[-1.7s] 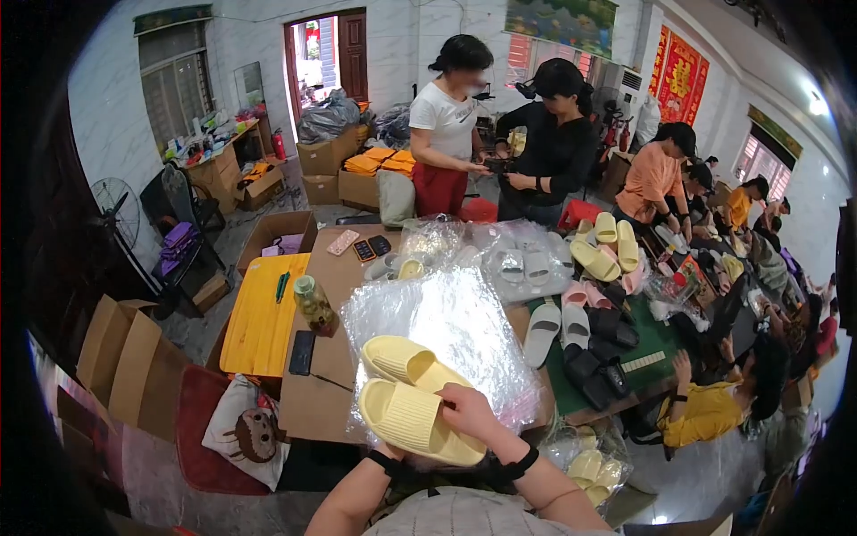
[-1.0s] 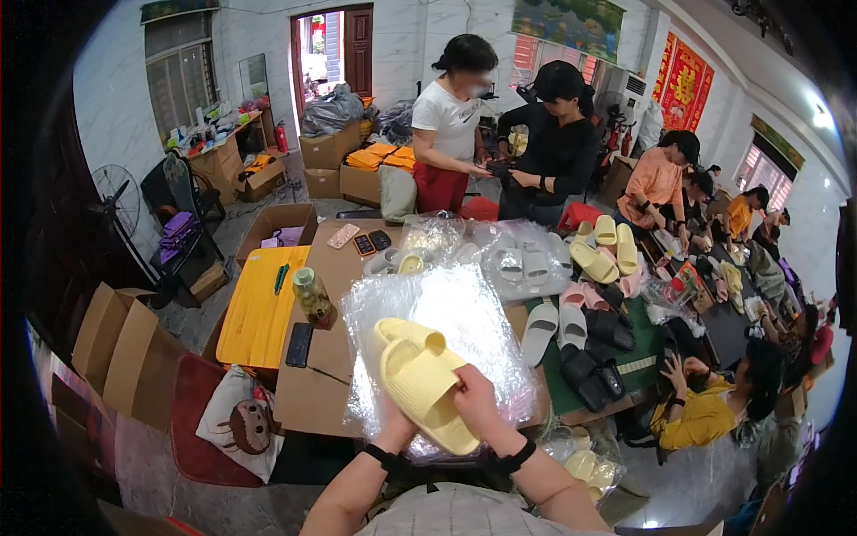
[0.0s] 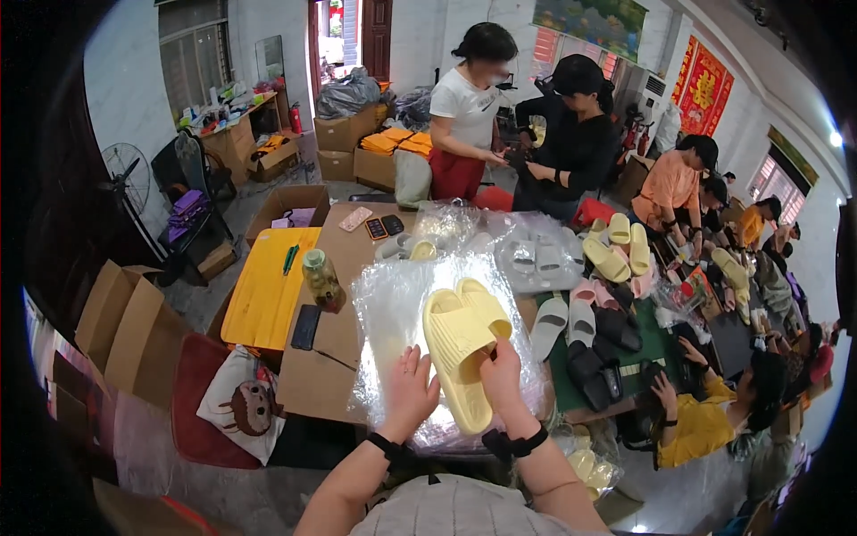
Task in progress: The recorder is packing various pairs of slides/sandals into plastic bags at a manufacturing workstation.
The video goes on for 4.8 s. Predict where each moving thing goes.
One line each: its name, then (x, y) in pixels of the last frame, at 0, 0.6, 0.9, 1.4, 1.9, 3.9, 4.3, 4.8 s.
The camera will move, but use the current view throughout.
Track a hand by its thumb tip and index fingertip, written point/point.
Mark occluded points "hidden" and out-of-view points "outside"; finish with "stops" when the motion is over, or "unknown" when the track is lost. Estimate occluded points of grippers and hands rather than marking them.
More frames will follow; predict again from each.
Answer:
pair of yellow slides: (467, 348) (452, 359) (455, 358) (478, 369) (544, 374) (516, 432) (502, 434) (501, 438)
left hand: (436, 377)/(426, 357) (450, 376)/(437, 356) (442, 380)/(435, 359) (437, 380)/(427, 354) (441, 390)/(428, 353) (452, 390)/(450, 373) (445, 394)/(443, 376) (447, 377)/(446, 374)
right hand: (484, 356)/(484, 336) (456, 362)/(464, 348) (459, 353)/(468, 350) (480, 372)/(494, 370) (550, 382)/(558, 386) (525, 452)/(533, 439) (513, 453)/(522, 439) (503, 450)/(515, 441)

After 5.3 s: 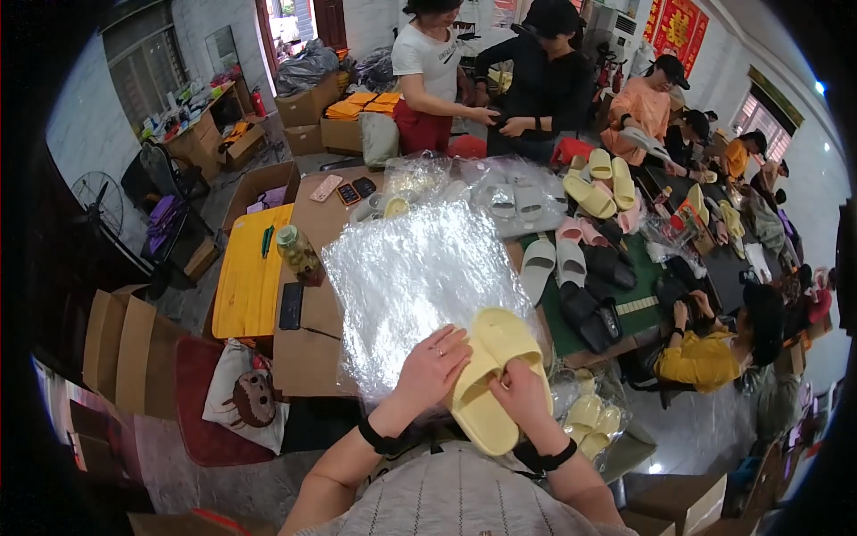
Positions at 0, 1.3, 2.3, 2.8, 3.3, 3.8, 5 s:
pair of yellow slides: (495, 378) (452, 304) (545, 337) (600, 428) (578, 410) (588, 402) (588, 402)
pair of black slides: (591, 318) (591, 318) (591, 318) (591, 318) (591, 318) (588, 311) (584, 339)
clear plastic bag: (426, 308) (437, 306) (538, 358) (593, 434) (577, 414) (591, 408) (591, 408)
left hand: (464, 360)/(468, 347) (417, 330)/(403, 308) (399, 337)/(389, 311) (393, 337)/(382, 311) (383, 336)/(374, 312) (381, 342)/(372, 316) (394, 336)/(378, 315)
right hand: (492, 380)/(507, 378) (471, 301)/(482, 299) (538, 340)/(544, 344) (584, 431)/(597, 434) (545, 425)/(569, 413) (575, 342)/(585, 336) (585, 341)/(593, 333)

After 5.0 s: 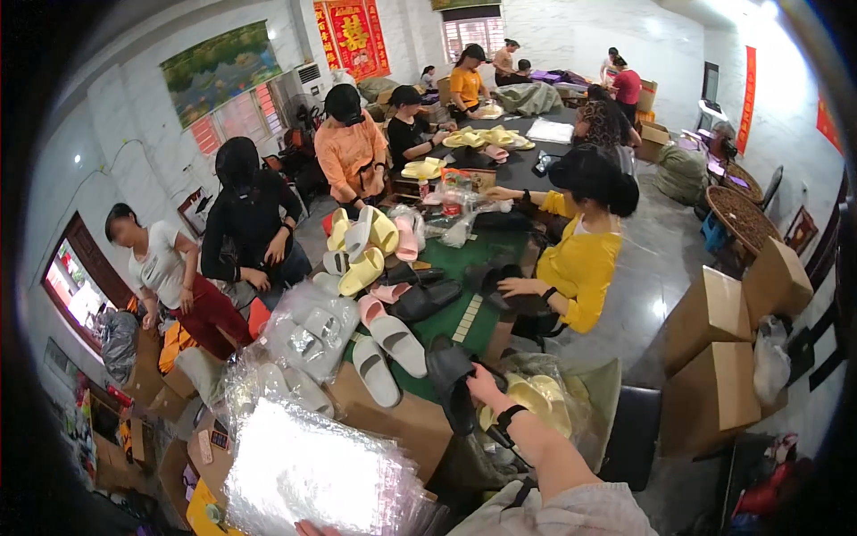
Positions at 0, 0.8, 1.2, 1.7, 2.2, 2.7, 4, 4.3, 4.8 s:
pair of black slides: (459, 382) (319, 459) (317, 494) (303, 498) (321, 510) (318, 505) (319, 501) (314, 502) (323, 484)
left hand: (327, 528)/(305, 522) (338, 517)/(313, 514) (344, 520)/(316, 516) (350, 521)/(323, 514) (337, 516)/(318, 510) (340, 519)/(320, 513) (345, 518)/(322, 511) (343, 517)/(321, 513) (343, 515)/(315, 513)
right hand: (466, 376)/(467, 362) (339, 468)/(319, 441) (327, 517)/(302, 502) (330, 522)/(303, 512) (328, 506)/(321, 483) (322, 501)/(321, 478) (348, 494)/(332, 472) (328, 491)/(319, 476) (326, 473)/(329, 461)

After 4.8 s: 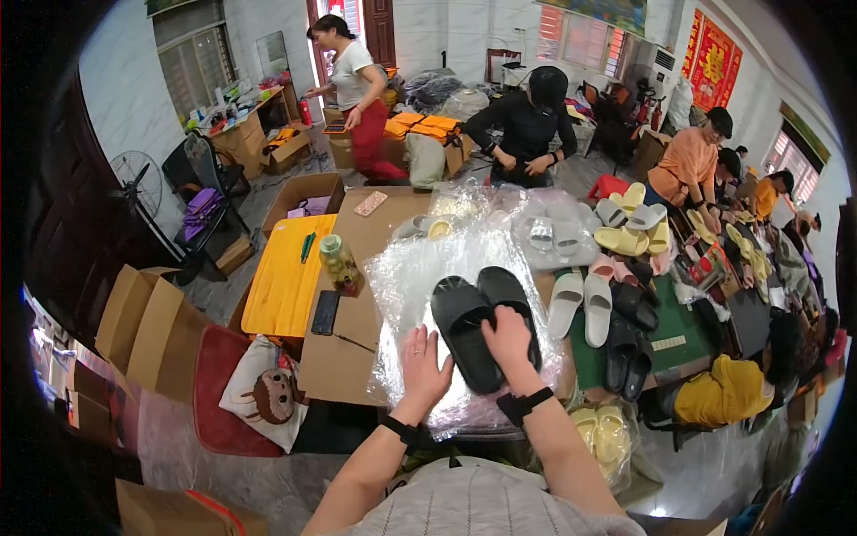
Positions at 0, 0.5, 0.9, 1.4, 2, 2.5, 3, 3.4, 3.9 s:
pair of black slides: (485, 326) (568, 346) (557, 379) (522, 409) (505, 381) (491, 365) (480, 367) (474, 364) (486, 350)
clear plastic bag: (455, 319) (455, 319) (459, 322) (470, 317) (487, 314) (480, 315) (463, 319) (463, 320) (476, 320)
left hand: (453, 358)/(434, 333) (460, 374)/(448, 332) (463, 376)/(464, 363) (463, 344)/(467, 342) (483, 370)/(490, 358) (483, 378)/(488, 360) (484, 383)/(490, 363) (482, 374)/(490, 355) (456, 363)/(428, 323)
right hand: (487, 322)/(500, 318) (571, 352)/(586, 357) (565, 394)/(581, 386) (529, 421)/(544, 411) (500, 388)/(514, 380) (491, 372)/(505, 368) (487, 367)/(505, 368) (477, 372)/(489, 367) (486, 355)/(503, 357)

